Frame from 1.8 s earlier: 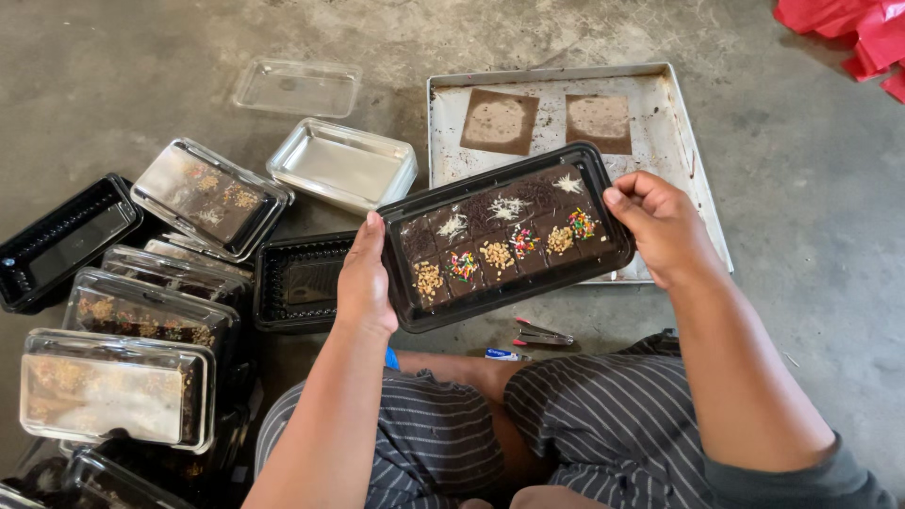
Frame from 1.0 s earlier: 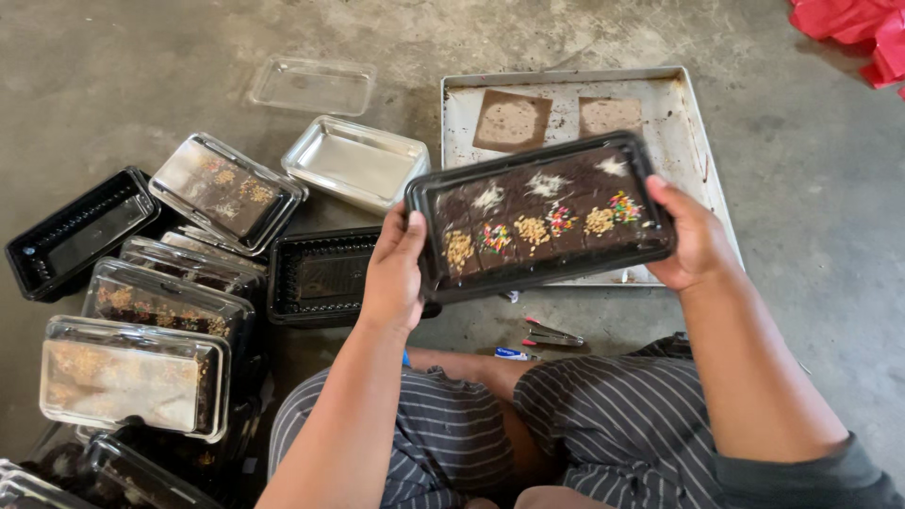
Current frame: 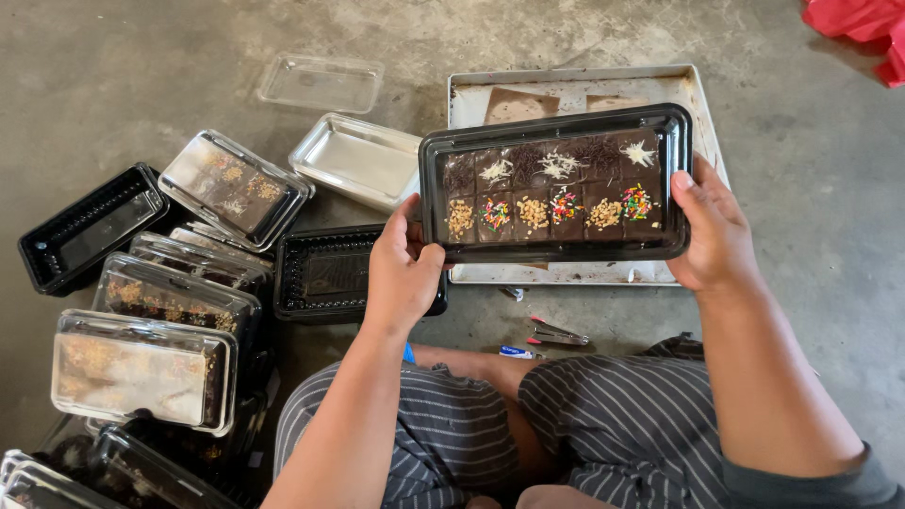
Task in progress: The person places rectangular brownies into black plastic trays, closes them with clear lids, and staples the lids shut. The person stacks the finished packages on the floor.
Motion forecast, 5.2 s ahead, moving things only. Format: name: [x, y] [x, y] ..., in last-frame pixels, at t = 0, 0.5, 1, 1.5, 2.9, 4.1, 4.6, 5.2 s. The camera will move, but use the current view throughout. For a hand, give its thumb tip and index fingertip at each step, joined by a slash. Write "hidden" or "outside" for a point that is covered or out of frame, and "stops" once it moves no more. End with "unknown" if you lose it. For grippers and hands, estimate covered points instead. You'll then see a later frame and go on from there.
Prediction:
black brownie package with clear lid: [556, 185] [535, 240] [526, 247] [464, 197] [503, 192] [463, 206] [391, 199] [412, 201]
small metal stapler with red tips: [559, 334] [559, 334] [559, 334] [559, 334] [550, 280] [613, 240] [529, 299] [520, 319]
left hand: [436, 248]/[417, 198] [398, 206]/[419, 186] [391, 211]/[425, 195] [395, 222]/[409, 213] [449, 221]/[447, 205] [391, 218]/[409, 204] [376, 206]/[373, 191] [401, 213]/[386, 195]
right hand: [682, 177]/[663, 146] [651, 199]/[619, 174] [642, 201]/[612, 176] [552, 325]/[552, 297] [539, 239]/[529, 252] [587, 209]/[576, 210] [529, 258]/[493, 276] [492, 290]/[492, 298]

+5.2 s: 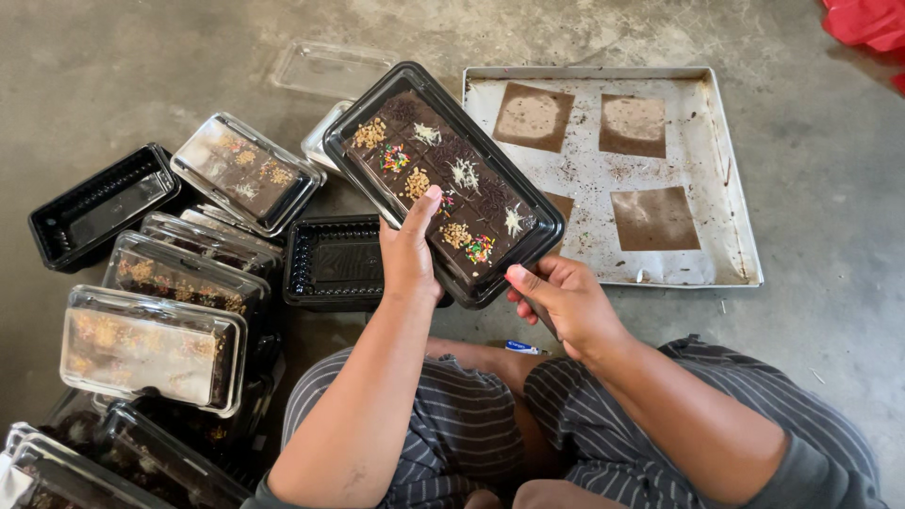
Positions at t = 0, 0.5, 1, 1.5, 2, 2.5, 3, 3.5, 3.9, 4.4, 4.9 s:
black brownie package with clear lid: [443, 182] [490, 210] [548, 196] [502, 173] [515, 180] [522, 179] [568, 239] [468, 201] [427, 175] [450, 175] [432, 186]
small metal stapler with red tips: [539, 304] [630, 238] [637, 240] [585, 257] [572, 267] [573, 269] [705, 197] [591, 259] [554, 287] [552, 295] [545, 292]
left hand: [434, 193]/[417, 176] [467, 211]/[468, 196] [419, 201]/[476, 183] [444, 200]/[442, 178] [460, 207]/[453, 186] [464, 205]/[461, 185] [468, 214]/[486, 211] [461, 210]/[447, 190] [422, 191]/[414, 172] [449, 201]/[441, 175] [434, 195]/[429, 194]
right hand: [516, 272]/[514, 281] [617, 207]/[586, 217] [630, 193]/[625, 201] [593, 212]/[565, 227] [569, 225]/[552, 242] [562, 227]/[555, 241] [683, 177]/[662, 187] [572, 216]/[572, 231] [547, 254]/[525, 268] [537, 258]/[526, 265] [527, 267]/[519, 272]

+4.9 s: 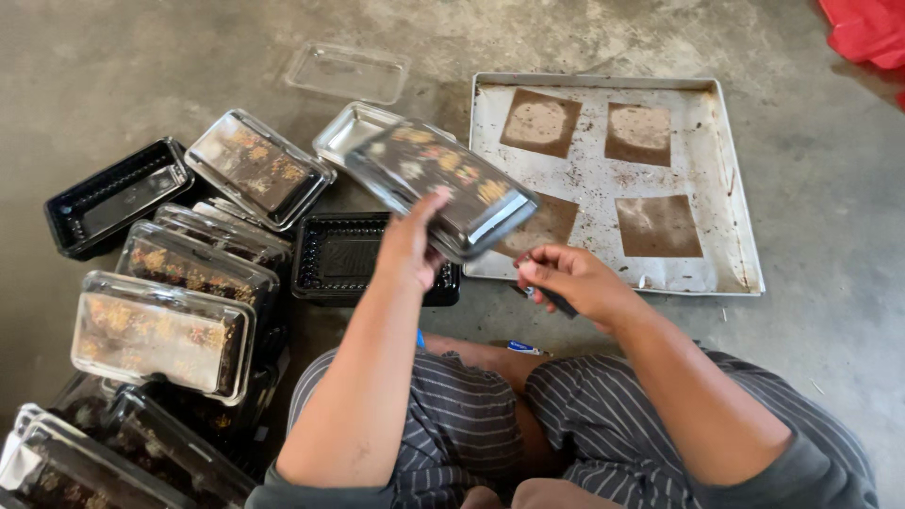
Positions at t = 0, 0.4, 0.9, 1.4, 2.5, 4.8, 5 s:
black brownie package with clear lid: [438, 187] [275, 133] [233, 158] [221, 165] stops
small metal stapler with red tips: [546, 293] [523, 315] [509, 305] [503, 344] stops
metal baking pan with stained paper squares: [609, 180] [609, 180] [609, 180] [609, 180] [649, 172] hidden hidden
left hand: [441, 194]/[436, 194] [286, 124]/[269, 150] [224, 152]/[198, 163] [358, 147]/[330, 133] [557, 179]/[554, 199] unknown
right hand: [528, 267]/[520, 271] [517, 335]/[514, 313] [499, 320]/[499, 295] [523, 270]/[531, 245] [866, 145]/[829, 140] [572, 264]/[570, 247] [666, 314]/[666, 280]

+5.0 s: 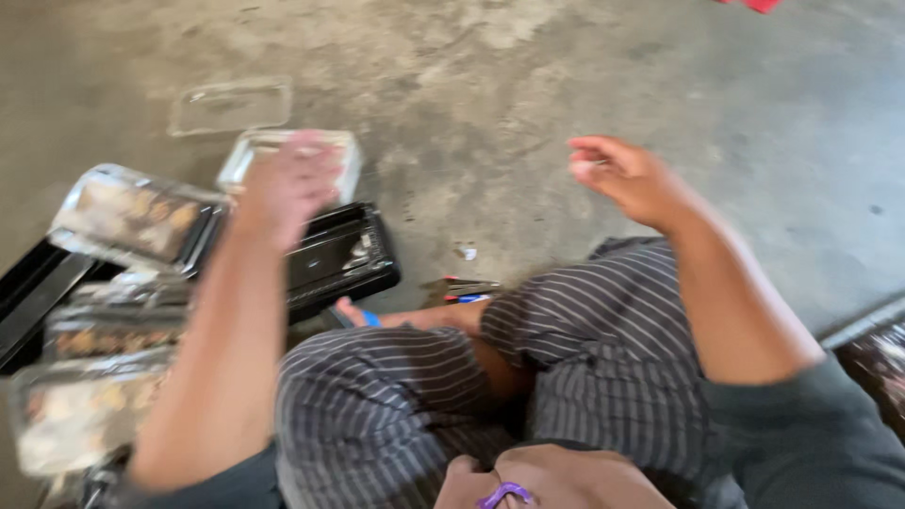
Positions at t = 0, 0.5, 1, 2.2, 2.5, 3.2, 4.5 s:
metal baking pan of decorated brownies: hidden outside outside outside [852, 208] [777, 150] [520, 117]
rectangular brownie with sprinkles, nuts and cheese: hidden [895, 407] [903, 414] [810, 255] [741, 228] [684, 181] [468, 179]
left hand: [295, 150]/[318, 140] [758, 189]/[753, 195] [837, 274]/[796, 260] [788, 221]/[772, 209] [688, 175]/[680, 180] [649, 130]/[621, 145] [300, 154]/[302, 165]
right hand: [587, 172]/[580, 149] outside outside [777, 339]/[770, 309] outside [878, 246]/[866, 242] [647, 267]/[641, 238]

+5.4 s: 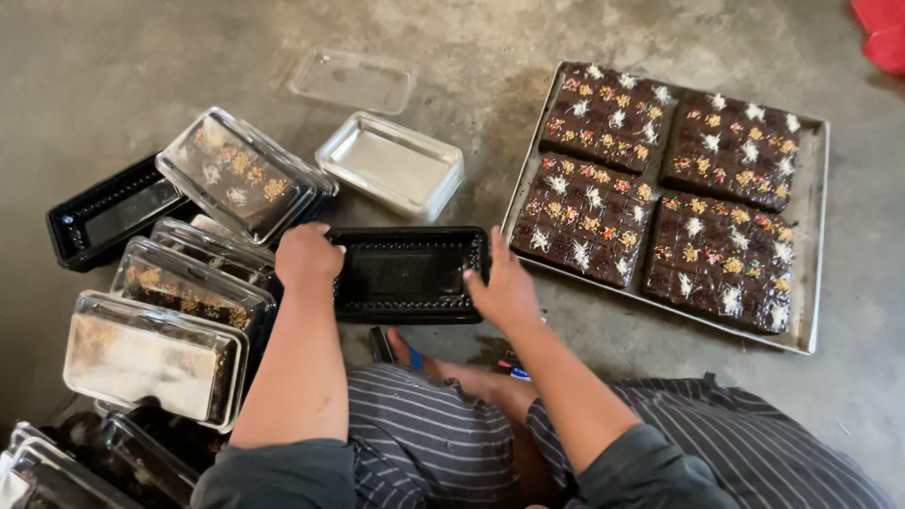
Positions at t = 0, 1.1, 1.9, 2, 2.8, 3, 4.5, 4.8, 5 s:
black plastic tray: [407, 273] [410, 282] [400, 273] [402, 273] [394, 262] [399, 256] [424, 167] [434, 168] [436, 169]
left hand: [343, 246]/[324, 222] [344, 247]/[330, 228] [350, 230]/[343, 223] [354, 228]/[346, 218] [333, 203]/[337, 223] [330, 213]/[354, 213] [346, 203]/[367, 183] [352, 200]/[370, 181] [354, 201]/[374, 182]
right hand: [463, 273]/[493, 225] [479, 281]/[496, 237] [471, 291]/[499, 241] [475, 290]/[499, 248] [467, 286]/[471, 263] [464, 290]/[469, 259] [683, 202]/[674, 229] [649, 208]/[653, 227] [640, 213]/[649, 232]

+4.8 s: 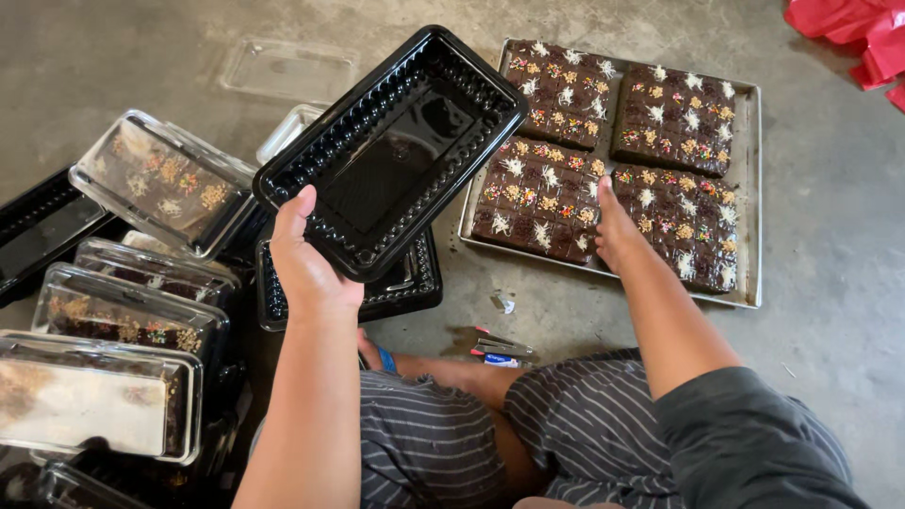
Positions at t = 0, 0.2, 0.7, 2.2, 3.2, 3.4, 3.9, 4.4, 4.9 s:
black plastic tray: [390, 153] [392, 153] [396, 156] [305, 148] [534, 278] [535, 281] [541, 265] [553, 248] [555, 226]
rectangular brownie with sprinkles, nuts and cheese: [533, 226] [533, 226] [531, 225] [538, 202] [582, 231] [578, 233] [563, 226] [565, 231] [558, 217]
left hand: [306, 192]/[324, 171] [308, 193]/[328, 171] [309, 193]/[329, 177] [223, 183]/[248, 157] [443, 209]/[490, 216] [442, 211]/[493, 219] [432, 211]/[483, 216] [424, 211]/[478, 214] [407, 206]/[464, 200]
right hand: [605, 178]/[610, 197] [597, 184]/[607, 202] [616, 184]/[604, 219] [587, 202]/[537, 187] [652, 200]/[575, 200] [655, 195]/[573, 201] [651, 194]/[612, 190] [643, 196]/[721, 132] [797, 165]/[798, 160]

